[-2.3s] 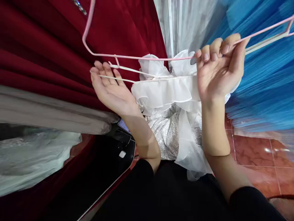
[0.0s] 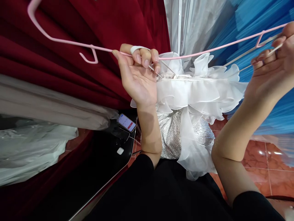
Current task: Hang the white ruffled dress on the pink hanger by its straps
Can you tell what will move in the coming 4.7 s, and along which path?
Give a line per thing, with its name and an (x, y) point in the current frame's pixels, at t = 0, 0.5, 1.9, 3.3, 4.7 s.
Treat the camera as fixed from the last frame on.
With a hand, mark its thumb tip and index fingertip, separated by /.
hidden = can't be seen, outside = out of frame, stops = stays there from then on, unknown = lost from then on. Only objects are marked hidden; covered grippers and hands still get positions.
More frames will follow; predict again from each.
pink plastic hanger: (175, 58) (181, 56) (197, 56) (197, 56) (177, 55)
white ruffled dress: (184, 107) (183, 108) (171, 111) (173, 111) (178, 111)
left hand: (97, 49)/(136, 61) (111, 45)/(142, 60) (109, 69)/(98, 59) (124, 68)/(118, 67) (143, 41)/(155, 53)
right hand: (286, 43)/(285, 30) (247, 55)/(246, 49) (247, 36)/(220, 55) (247, 35)/(219, 54) (253, 52)/(261, 33)

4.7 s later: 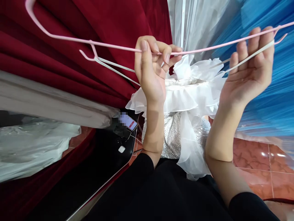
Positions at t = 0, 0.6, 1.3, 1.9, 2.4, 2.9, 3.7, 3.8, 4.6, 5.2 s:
pink plastic hanger: (179, 53) (177, 55) (172, 58) (174, 57) (172, 57) (177, 55) (186, 55) (186, 55) (190, 57) (181, 65)
left hand: (145, 39)/(157, 52) (142, 38)/(156, 51) (142, 38)/(158, 53) (140, 36)/(154, 52) (140, 39)/(155, 54) (145, 42)/(158, 55) (123, 65)/(134, 63) (124, 66)/(135, 65) unknown
right hand: (259, 51)/(269, 30) (273, 53)/(281, 45) (272, 36)/(284, 30) outside (281, 46)/(278, 43) (203, 58)/(197, 46) (276, 33)/(231, 56) (276, 33)/(231, 56) (279, 34)/(229, 58) (266, 36)/(230, 57)

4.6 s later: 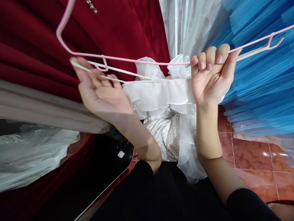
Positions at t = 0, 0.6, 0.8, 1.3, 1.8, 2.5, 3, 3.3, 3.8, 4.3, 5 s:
pink plastic hanger: (184, 63) (175, 71) (174, 63) (172, 65) (167, 65) (168, 64) (178, 64) (177, 62) (184, 64) (201, 59) (191, 62)
white ruffled dress: (172, 112) (176, 114) (178, 114) (180, 117) (178, 114) (177, 112) (176, 112) (174, 114) (176, 116) (172, 117) (173, 116)
right hand: (260, 42)/(219, 63) (249, 44)/(219, 62) (253, 54)/(231, 50) (240, 92)/(246, 73) outside/(292, 36) (283, 48)/(289, 37) (245, 61)/(244, 49) (209, 53)/(202, 42) (240, 35)/(212, 55) (225, 43)/(213, 55) (220, 46)/(213, 54)

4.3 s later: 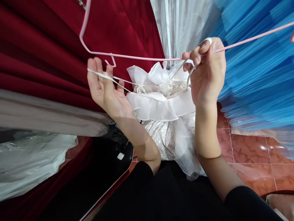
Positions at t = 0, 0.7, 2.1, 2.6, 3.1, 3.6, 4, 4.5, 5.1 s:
pink plastic hanger: (193, 57) (184, 60) (166, 64) (169, 60) (172, 58) (177, 60) (179, 60) (178, 61) (178, 62)
white ruffled dress: (168, 115) (169, 114) (174, 112) (175, 111) (173, 112) (170, 113) (170, 113) (168, 114) (168, 111)
left hand: (107, 73)/(95, 62) (106, 72)/(95, 67) (113, 55)/(129, 65) (117, 54)/(133, 64) (121, 56)/(137, 65) (110, 82)/(105, 75) (117, 78)/(121, 79) (104, 77)/(106, 75) (94, 76)/(99, 64)
right hand: (215, 40)/(204, 53) (211, 43)/(204, 51) (261, 46)/(274, 35) (249, 70)/(252, 72) (214, 46)/(200, 40) (222, 46)/(202, 58) (224, 43)/(207, 58) (228, 41)/(204, 59) (239, 39)/(206, 59)

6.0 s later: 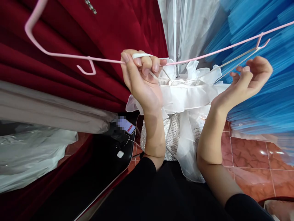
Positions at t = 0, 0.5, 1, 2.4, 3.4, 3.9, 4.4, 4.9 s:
pink plastic hanger: (177, 63) (172, 64) (166, 67) (192, 62) (195, 60) (193, 60) (183, 64) (185, 62)
white ruffled dress: (178, 114) (177, 113) (175, 113) (172, 118) (173, 118) (175, 117) (176, 117) (180, 111)
left hand: (121, 50)/(139, 65) (114, 47)/(134, 65) (112, 48)/(128, 63) (132, 77)/(129, 65) (124, 78)/(117, 74) (146, 74)/(146, 73) (135, 59)/(152, 64) (130, 52)/(141, 62)

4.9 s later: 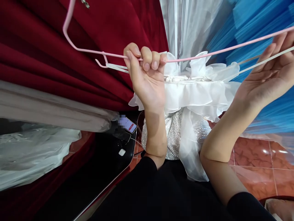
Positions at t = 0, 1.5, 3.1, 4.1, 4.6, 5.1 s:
pink plastic hanger: (186, 59) (176, 63) (177, 60) (182, 64) (188, 59) (188, 59)
white ruffled dress: (181, 110) (179, 115) (179, 112) (175, 113) stops
left hand: (128, 49)/(139, 59) (122, 47)/(131, 59) (125, 43)/(136, 56) (140, 59)/(143, 60) (126, 75)/(111, 68) (134, 72)/(132, 73)
right hand: (285, 54)/outside (270, 49)/(273, 31) (276, 62)/(280, 59) (243, 45)/(231, 56) (253, 39)/(233, 51) (255, 40)/(231, 52)

